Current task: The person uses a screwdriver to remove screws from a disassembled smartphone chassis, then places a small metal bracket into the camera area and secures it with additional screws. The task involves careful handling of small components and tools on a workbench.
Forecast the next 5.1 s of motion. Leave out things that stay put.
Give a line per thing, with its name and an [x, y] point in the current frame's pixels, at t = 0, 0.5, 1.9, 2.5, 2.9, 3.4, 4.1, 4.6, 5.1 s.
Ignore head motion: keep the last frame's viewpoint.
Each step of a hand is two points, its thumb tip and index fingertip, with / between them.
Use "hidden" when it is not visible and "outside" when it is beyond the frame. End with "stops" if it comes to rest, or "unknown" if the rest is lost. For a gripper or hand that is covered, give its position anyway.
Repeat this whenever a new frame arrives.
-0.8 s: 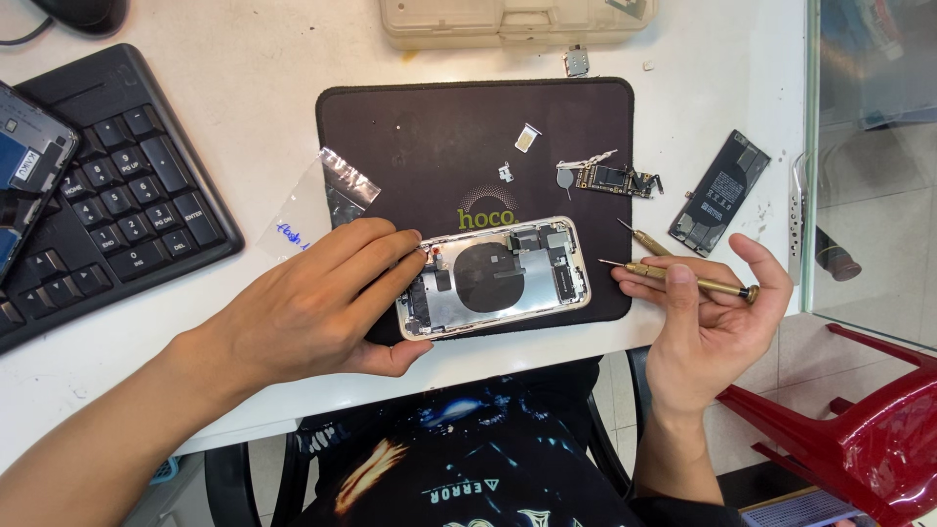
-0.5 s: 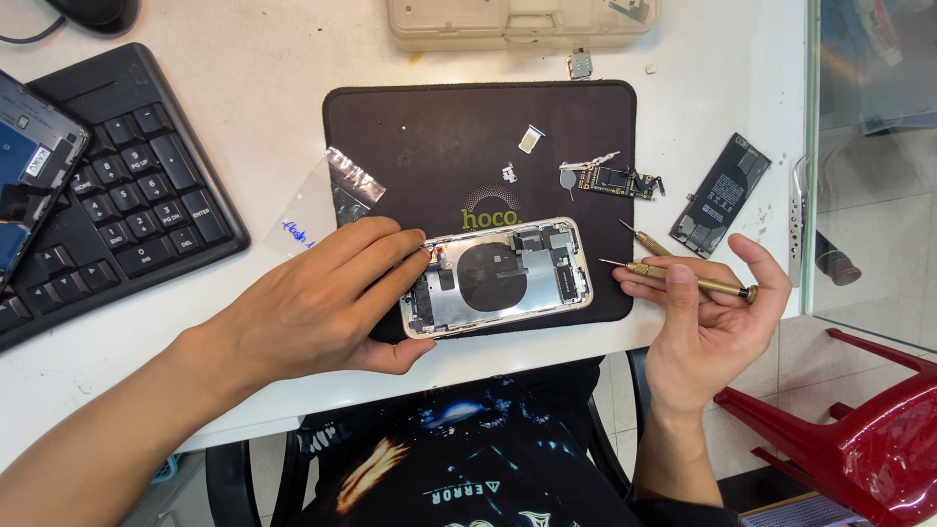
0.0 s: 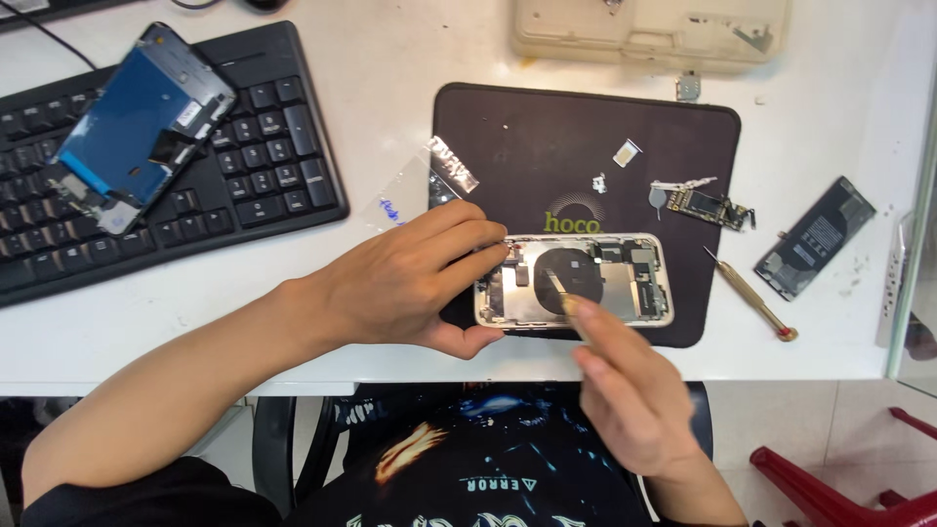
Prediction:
gold precision screwdriver: [572, 310] [540, 286] [520, 286] [757, 293] [770, 327] stops
right hand: [583, 355]/[604, 346] [543, 318]/[561, 305] [507, 314]/[512, 295] [761, 293]/[781, 278] [764, 314]/[821, 296] [761, 307]/[815, 279] [758, 309]/[812, 285] [761, 311]/[818, 287] [766, 317]/[825, 297]

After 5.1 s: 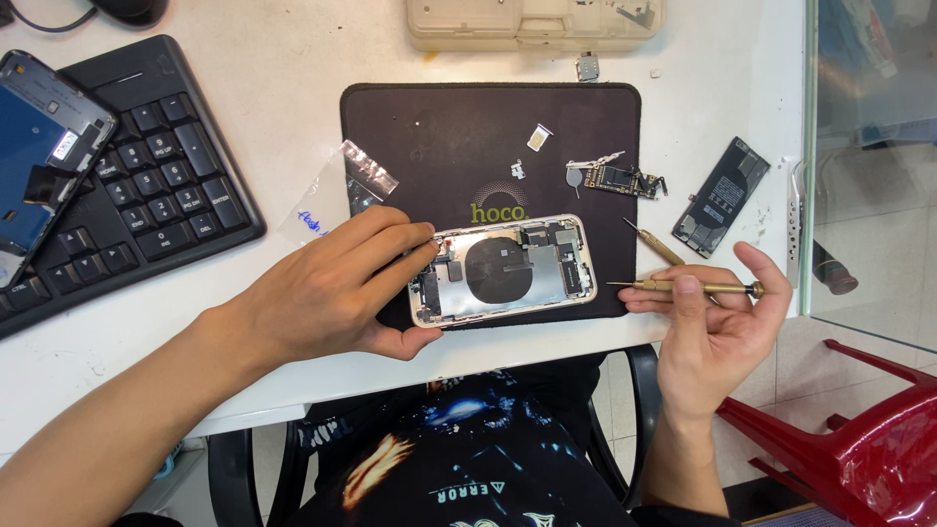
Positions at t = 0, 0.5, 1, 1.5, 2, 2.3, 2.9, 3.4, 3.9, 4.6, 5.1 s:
gold precision screwdriver: [693, 287] [484, 293] [466, 275] [471, 276] [466, 277] [469, 280] [457, 281] [454, 279] [448, 277] [446, 278] [442, 286]
left hand: [434, 341]/[427, 252] [424, 337]/[420, 253] [418, 335]/[412, 247] [420, 337]/[410, 245] [419, 340]/[412, 249] [421, 338]/[412, 250] [424, 344]/[410, 256] stops
right hand: [691, 278]/[741, 251] [491, 318]/[507, 318] [471, 304]/[481, 293] [477, 305]/[482, 292] [474, 303]/[478, 292] [475, 307]/[481, 296] [465, 308]/[468, 298] [460, 303]/[465, 294] [459, 303]/[459, 290] [461, 295]/[451, 290] [439, 309]/[446, 294]

